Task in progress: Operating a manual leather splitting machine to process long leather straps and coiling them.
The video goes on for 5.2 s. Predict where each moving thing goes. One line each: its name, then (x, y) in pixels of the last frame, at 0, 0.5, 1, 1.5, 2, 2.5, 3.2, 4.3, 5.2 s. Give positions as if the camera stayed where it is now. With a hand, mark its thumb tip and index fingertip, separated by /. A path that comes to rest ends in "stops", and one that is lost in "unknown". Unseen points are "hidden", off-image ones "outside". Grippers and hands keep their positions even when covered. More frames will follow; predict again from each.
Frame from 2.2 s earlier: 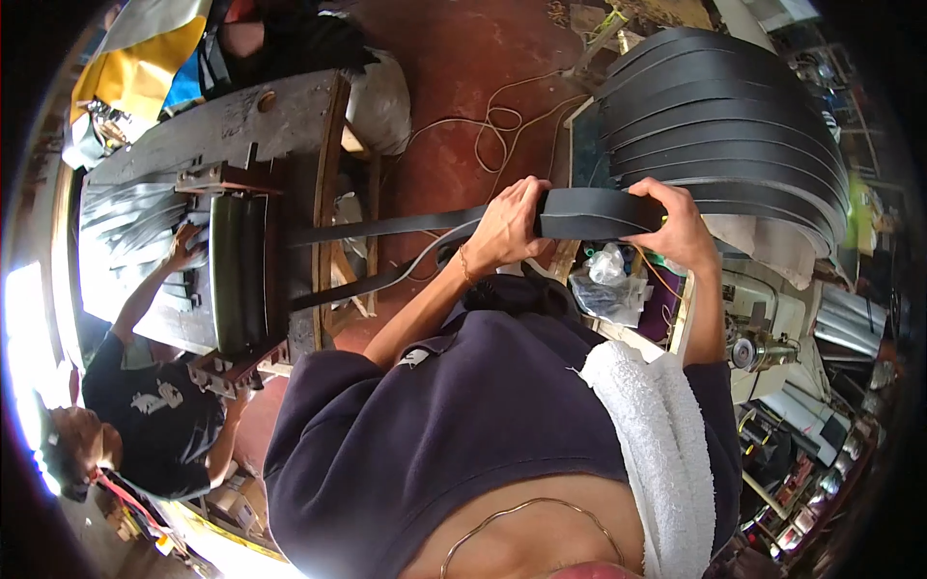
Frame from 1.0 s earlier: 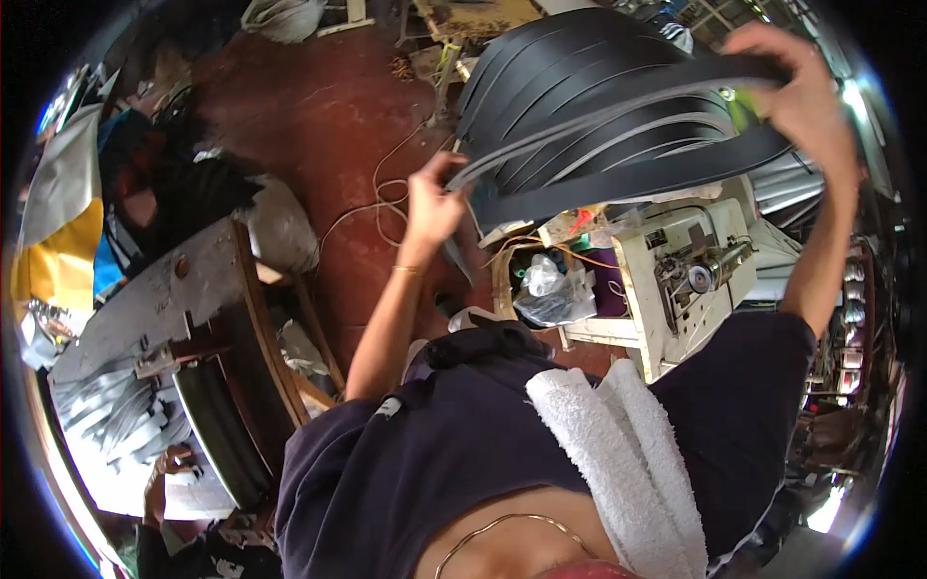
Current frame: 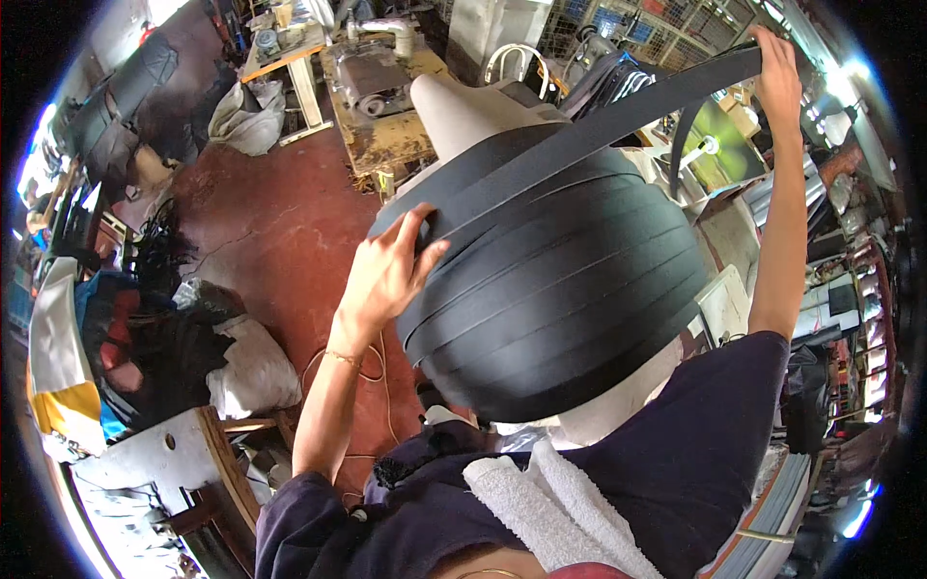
pair of long black leather straps: (594, 133) (557, 197) (538, 194) hidden hidden hidden hidden hidden hidden
pair of long black leather straps: hidden hidden hidden hidden (232, 554) (242, 552) (275, 555) (330, 539) (243, 333)
left hand: (447, 242)/(429, 209) (439, 267)/(429, 239) (472, 241)/(468, 222) (393, 275)/(379, 259) (307, 550)/(309, 554) (270, 552)/(276, 552) (315, 532)/(319, 538) (337, 468)/(367, 477) (275, 222)/(288, 216)
right hand: (766, 61)/(750, 24) (689, 178)/(672, 162) (626, 163)/(615, 154) (599, 181)/(588, 155) (330, 518)/(328, 517) (255, 540)/(246, 530) (311, 530)/(312, 531) (350, 474)/(360, 470) (234, 484)/(247, 501)

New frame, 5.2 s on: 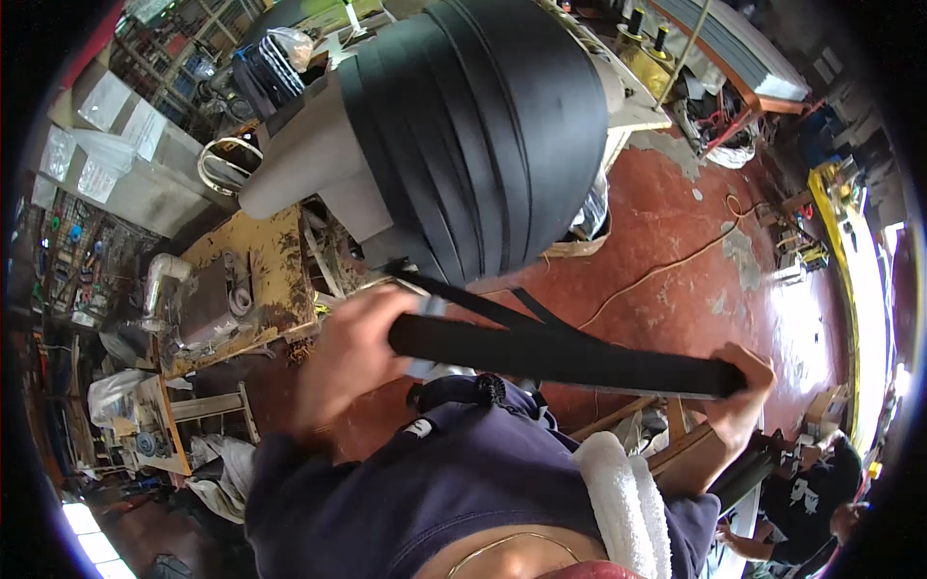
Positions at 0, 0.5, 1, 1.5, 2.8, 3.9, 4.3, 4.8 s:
pair of long black leather straps: (558, 358) (367, 101) (404, 125) (383, 142) hidden hidden hidden hidden
pair of long black leather straps: hidden hidden hidden hidden (725, 538) (705, 455) (709, 441) (709, 423)
left hand: (408, 342)/(413, 308) outside (381, 49)/(397, 41) (355, 51)/(366, 38) (634, 428)/(633, 424) (707, 431)/(711, 430) (699, 418)/(702, 406) (680, 372)/(683, 361)
right hand: (703, 379)/(718, 361) (469, 281)/(497, 264) (448, 262)/(463, 230) (443, 260)/(450, 242) (622, 443)/(623, 440) (693, 420)/(691, 419) (683, 379)/(678, 380) (658, 337)/(658, 340)

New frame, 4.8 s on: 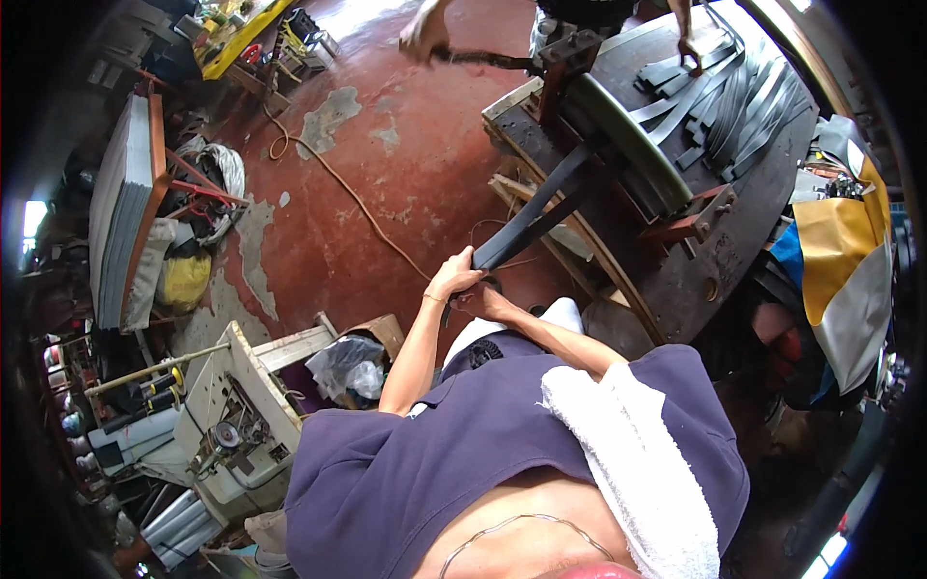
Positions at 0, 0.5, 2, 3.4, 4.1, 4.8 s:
pair of long black leather straps: (539, 210) (511, 229) (515, 346) outside outside hidden
left hand: (487, 272)/(472, 261) (445, 306)/(433, 299) (482, 398)/(463, 387) outside outside outside
right hand: (457, 306)/(459, 300) (509, 255)/(500, 258) (515, 377)/(504, 360) outside outside (486, 480)/(478, 474)

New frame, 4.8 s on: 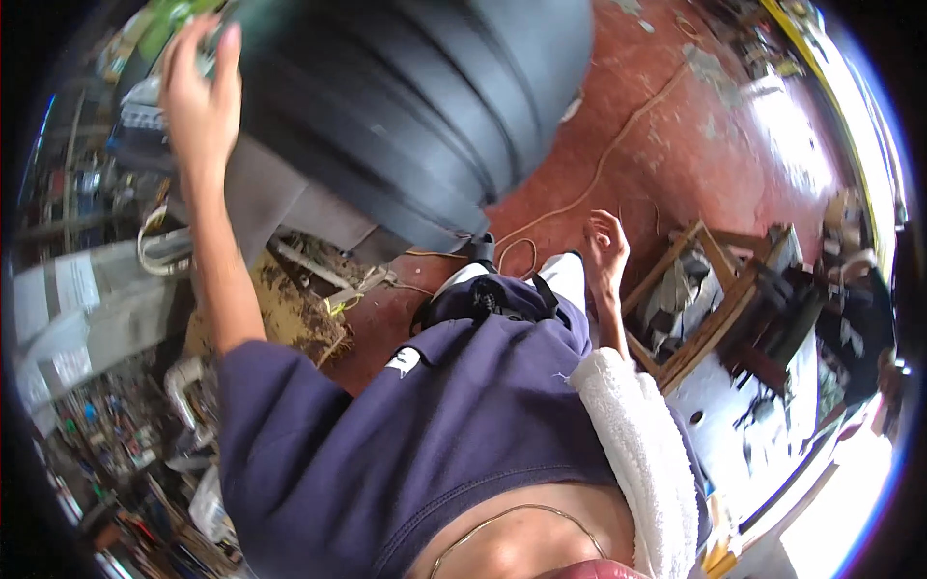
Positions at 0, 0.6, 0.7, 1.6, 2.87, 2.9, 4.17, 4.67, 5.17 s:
pair of long black leather straps: hidden (810, 360) (810, 360) (800, 296) (789, 263) (789, 260) hidden (209, 6) (258, 45)
left hand: (232, 29)/(214, 16) (742, 294)/(749, 287) (757, 288)/(769, 276) (724, 241)/(732, 237) (639, 137)/(644, 131) (640, 134)/(646, 128) unknown
right hand: (586, 223)/(592, 212) (732, 299)/(733, 300) (735, 294)/(739, 298) (716, 243)/(718, 241) (721, 221)/(741, 205) (718, 216)/(740, 197) (763, 244)/(761, 180) (454, 134)/(469, 56) (436, 146)/(431, 91)

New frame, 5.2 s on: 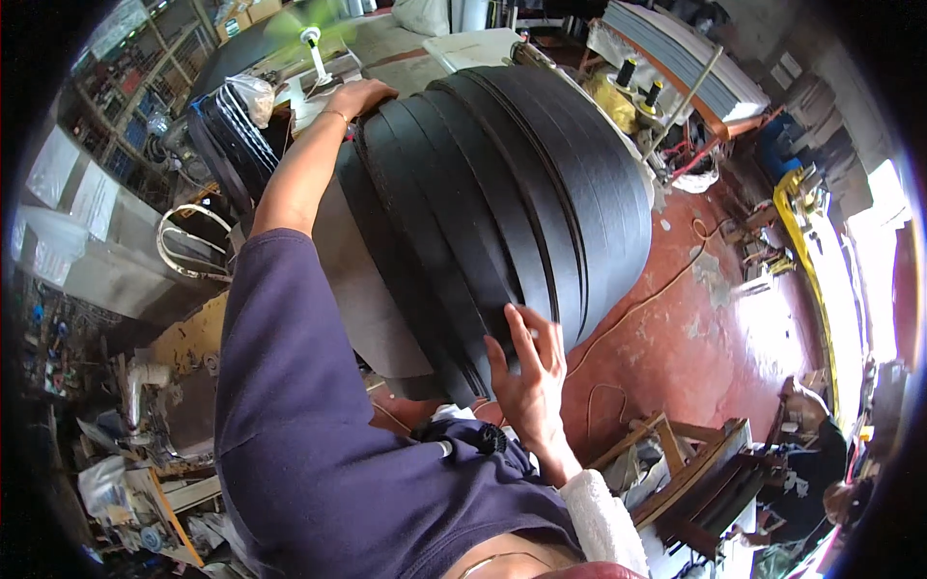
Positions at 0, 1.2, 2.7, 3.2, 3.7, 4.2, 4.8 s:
pair of long black leather straps: hidden (728, 541) (711, 481) (708, 465) (723, 446) (742, 430) (749, 404)
left hand: (422, 96)/(428, 92) (704, 358)/(704, 343) (663, 414)/(670, 411) (655, 366)/(667, 364) (660, 331)/(672, 324) (682, 345)/(696, 328) (709, 393)/(739, 357)
right hand: (515, 337)/(535, 301) (672, 491)/(675, 499) (668, 466)/(665, 464) (683, 426)/(707, 411) (672, 397)/(682, 387) (668, 401)/(676, 389) (718, 417)/(723, 419)

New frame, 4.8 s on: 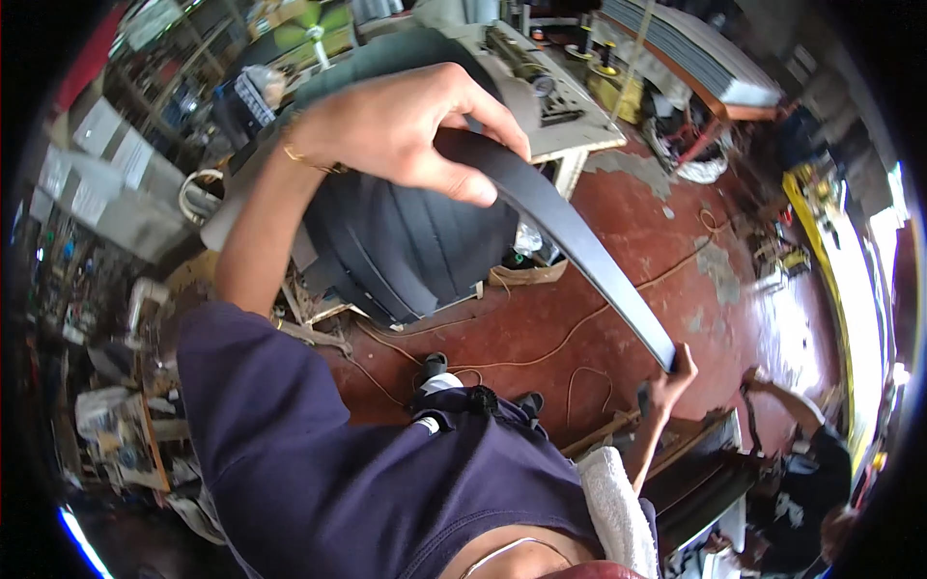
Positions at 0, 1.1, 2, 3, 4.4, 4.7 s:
pair of long black leather straps: (565, 224) (321, 105) hidden hidden hidden hidden
pair of long black leather straps: hidden hidden hidden (673, 472) (661, 421) (653, 385)
left hand: (462, 193)/(513, 156) (338, 50)/(343, 47) (353, 189)/(349, 183) (669, 443)/(675, 442) (609, 291)/(626, 292) (602, 265)/(620, 256)
right hand: (658, 352)/(668, 356) (393, 251)/(393, 219) (400, 264)/(417, 243) (653, 449)/(650, 451) (634, 370)/(655, 355) (636, 343)/(647, 339)

